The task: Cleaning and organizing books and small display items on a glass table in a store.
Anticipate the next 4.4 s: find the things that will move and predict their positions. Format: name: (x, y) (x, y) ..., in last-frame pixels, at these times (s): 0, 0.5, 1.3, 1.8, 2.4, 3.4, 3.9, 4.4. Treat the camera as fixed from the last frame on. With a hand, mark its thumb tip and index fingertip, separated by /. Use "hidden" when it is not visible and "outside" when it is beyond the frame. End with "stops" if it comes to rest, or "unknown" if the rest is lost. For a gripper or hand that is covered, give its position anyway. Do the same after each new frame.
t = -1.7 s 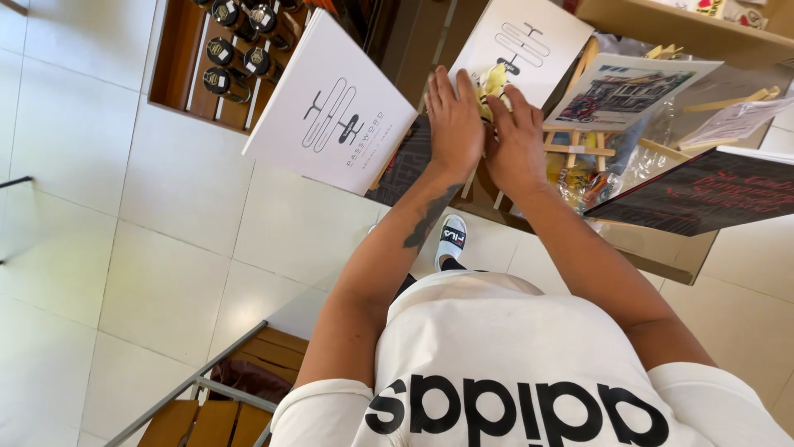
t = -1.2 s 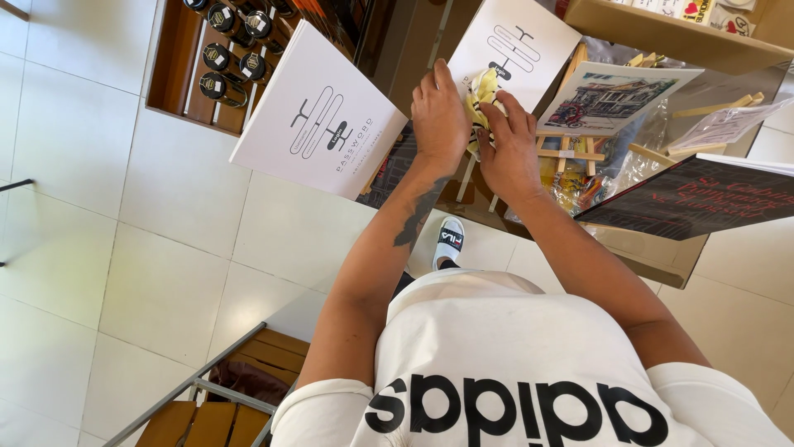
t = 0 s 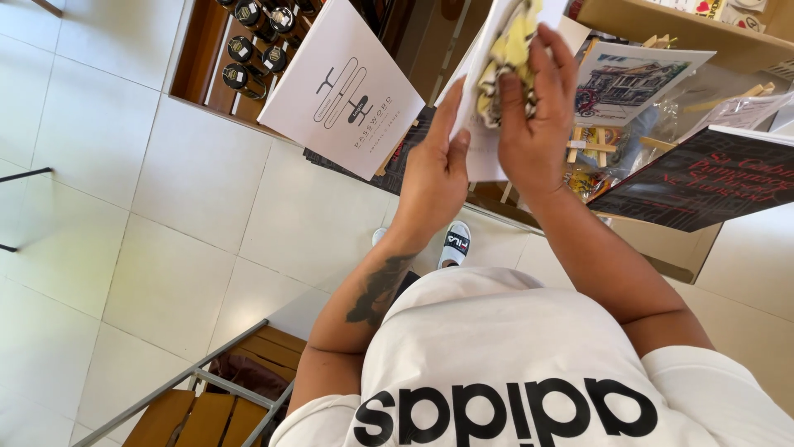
yellow patterned cleaning cloth: (509, 60) (442, 133) (465, 160) (550, 204) hidden (456, 116) (517, 137) (636, 130)
white Password book: (490, 93) (482, 134) (475, 213) (492, 222) (537, 205) (529, 150) (488, 112) (521, 125)
left hand: (461, 140)/(459, 84) (421, 202)/(415, 152) (421, 243)/(425, 199) (435, 261)/(424, 221) (484, 245)/(467, 209) (472, 193)/(470, 132) (431, 122)/(440, 99) (457, 117)/(466, 90)
right hand: (508, 75)/(527, 37) (442, 170)/(447, 139) (462, 179)/(465, 150) (530, 230)/(547, 205) (563, 237)/(578, 204) (442, 161)/(435, 132) (509, 184)/(504, 155) (593, 149)/(603, 117)

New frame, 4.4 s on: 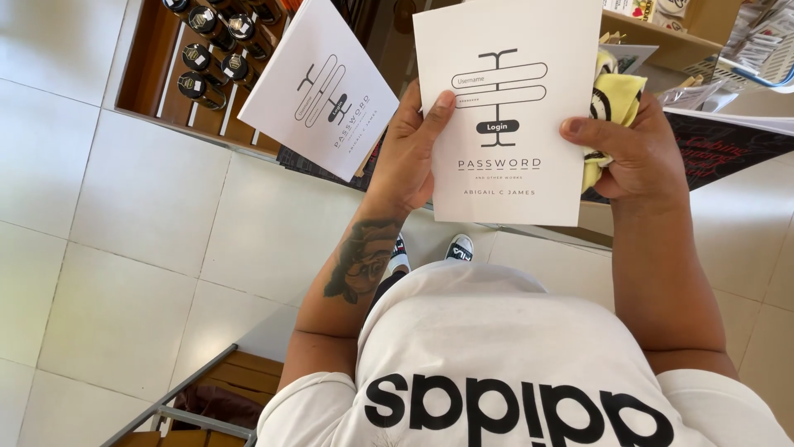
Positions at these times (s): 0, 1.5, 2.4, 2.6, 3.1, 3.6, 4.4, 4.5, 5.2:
yellow patterned cleaning cloth: (613, 109) (468, 135) (454, 156) (570, 103) (680, 52) (552, 33) (598, 129) (581, 189) (472, 105)
white Password book: (506, 109) (442, 109) (448, 95) (500, 122) (484, 93) (482, 96) (483, 95) (482, 83) (486, 75)
left hand: (446, 102)/(451, 78) (338, 110)/(437, 97) (426, 115)/(439, 86) (495, 130)/(463, 68) (422, 114)/(427, 76) (418, 116)/(435, 85) (401, 99)/(420, 80) (395, 90)/(416, 72) (403, 98)/(474, 101)
right hand: (575, 130)/(581, 99) (470, 182)/(468, 147) (443, 198)/(451, 129) (532, 170)/(564, 117) (666, 95)/(658, 65) (537, 71)/(542, 31) (613, 122)/(587, 114) (621, 148)/(578, 133) (447, 170)/(431, 135)

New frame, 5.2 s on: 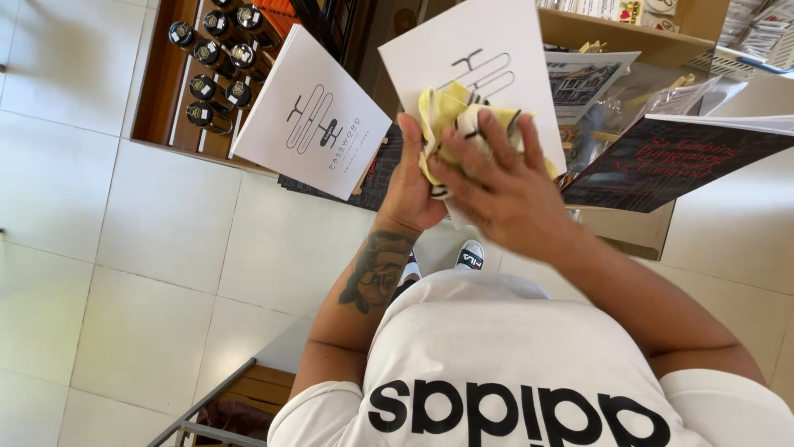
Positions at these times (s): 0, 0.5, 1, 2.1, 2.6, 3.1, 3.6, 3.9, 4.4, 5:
yellow patterned cleaning cloth: (465, 127) (460, 51) (476, 189) (445, 114) (442, 70) (434, 63) (432, 57) (429, 4) outside outside
white Password book: (478, 97) (476, 109) (432, 84) (433, 23) (425, 28) (427, 11) outside outside outside outside
left hand: (397, 123)/(467, 122) (405, 127)/(455, 106) (388, 102)/(403, 85) (412, 6)/outside outside outside outside outside outside outside
right hand: (445, 190)/(426, 158) (443, 122)/(437, 77) (481, 182)/(471, 159) (467, 60)/(451, 68) (454, 36)/(459, 21) (443, 26)/(447, 9) (438, 23)/(439, 8) outside outside (426, 34)/outside

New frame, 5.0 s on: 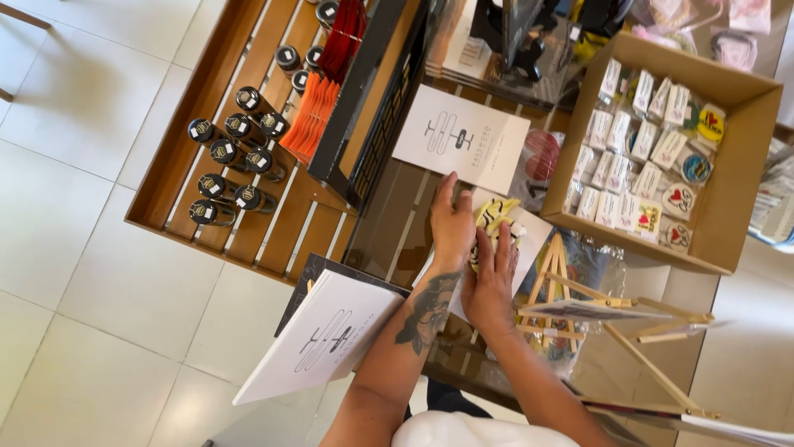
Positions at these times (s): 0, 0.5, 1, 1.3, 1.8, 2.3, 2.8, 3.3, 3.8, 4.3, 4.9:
yellow patterned cleaning cloth: (495, 226) (495, 231) (495, 239) (493, 241) (499, 254) (489, 360) (508, 373) (511, 347) (511, 345) (508, 363) (502, 356)
white Password book: (494, 248) (494, 248) (492, 242) (489, 242) (488, 250) (474, 355) (469, 390) (470, 361) (465, 357) (476, 360) (469, 360)
stack of white Password books: (490, 252) (490, 252) (488, 245) (484, 244) (479, 251) (462, 354) (461, 387) (466, 358) stops
left hand: (469, 192)/(456, 172) (465, 220)/(446, 205) (466, 217)/(454, 211) (469, 227)/(457, 213) (476, 255)/(459, 233) (468, 369)/(450, 333) (458, 387)/(445, 354) (451, 346)/(440, 316) (440, 337)/(431, 309) (448, 340)/(439, 304) (426, 363)/(438, 340)
right hand: (467, 264)/(478, 228) (474, 270)/(481, 236) (474, 274)/(482, 245) (475, 275)/(482, 248) (484, 289)/(490, 269) (483, 397)/(484, 379) (526, 381)/(540, 352) (531, 354)/(548, 321) (533, 352)/(553, 321) (503, 378)/(511, 350) (478, 371)/(485, 348)

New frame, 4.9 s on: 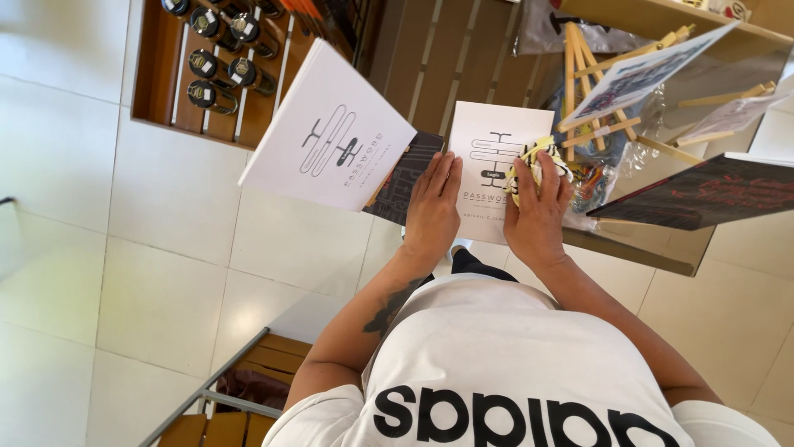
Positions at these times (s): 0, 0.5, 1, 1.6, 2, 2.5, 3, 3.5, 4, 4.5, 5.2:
yellow patterned cleaning cloth: (533, 168) (533, 169) (531, 174) (535, 191) (494, 181) (461, 154) (491, 134) (488, 125) (472, 115) (474, 168) (485, 95)
white Password book: (496, 171) (486, 176) (486, 178) (486, 178) (486, 178) (486, 178) (485, 176) (490, 183) (505, 171) (492, 139) (522, 172)
left hand: (450, 191)/(460, 158) (436, 193)/(446, 166) (441, 182)/(447, 158) (456, 189)/(451, 166) (455, 187)/(450, 163) (448, 183)/(444, 158) (451, 183)/(430, 144) (458, 191)/(444, 138) (456, 183)/(442, 127) (440, 159)/(423, 110) (470, 186)/(466, 127)
right hand: (507, 192)/(514, 159) (508, 195)/(512, 161) (526, 196)/(521, 164) (528, 219)/(522, 186) (476, 221)/(483, 195) (462, 207)/(451, 180) (480, 178)/(479, 153) (474, 168)/(473, 142) (458, 178)/(456, 145) (466, 218)/(461, 195) (477, 156)/(479, 127)

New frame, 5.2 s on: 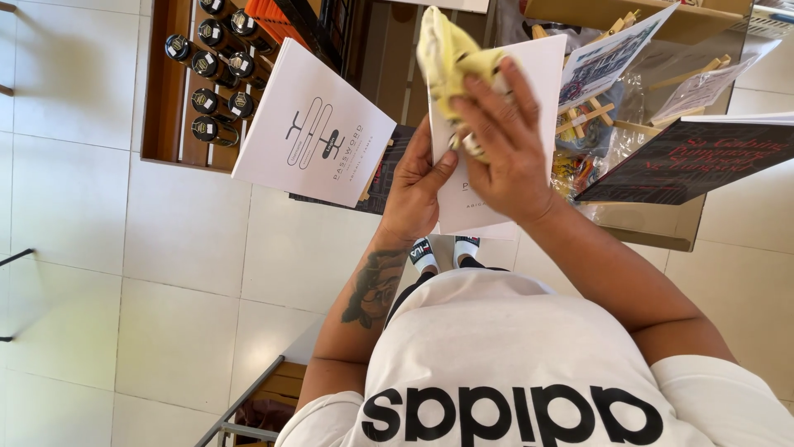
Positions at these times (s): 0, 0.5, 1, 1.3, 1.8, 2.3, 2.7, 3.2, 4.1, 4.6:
yellow patterned cleaning cloth: (454, 72) (452, 165) (561, 146) (543, 172) (479, 99) (444, 102) (427, 148) (513, 146) (475, 64) (489, 177)
white Password book: (496, 134) (462, 90) (474, 118) (482, 128) (454, 154) (463, 146) (454, 128) (475, 144) (486, 115) (424, 60)
left hand: (455, 161)/(444, 109) (412, 121)/(395, 85) (419, 127)/(402, 95) (466, 132)/(439, 82) (387, 142)/(476, 114) (395, 139)/(455, 114) (378, 126)/(448, 108) (474, 137)/(460, 86) (454, 148)/(435, 110) (412, 104)/(380, 72)
right hand: (457, 131)/(452, 100) (451, 215)/(441, 190) (530, 147)/(550, 104) (513, 179)/(528, 135) (458, 156)/(463, 109) (437, 169)/(430, 133) (430, 213)/(424, 172) (492, 174)/(508, 127) (483, 111)/(461, 80) (480, 170)/(484, 144)

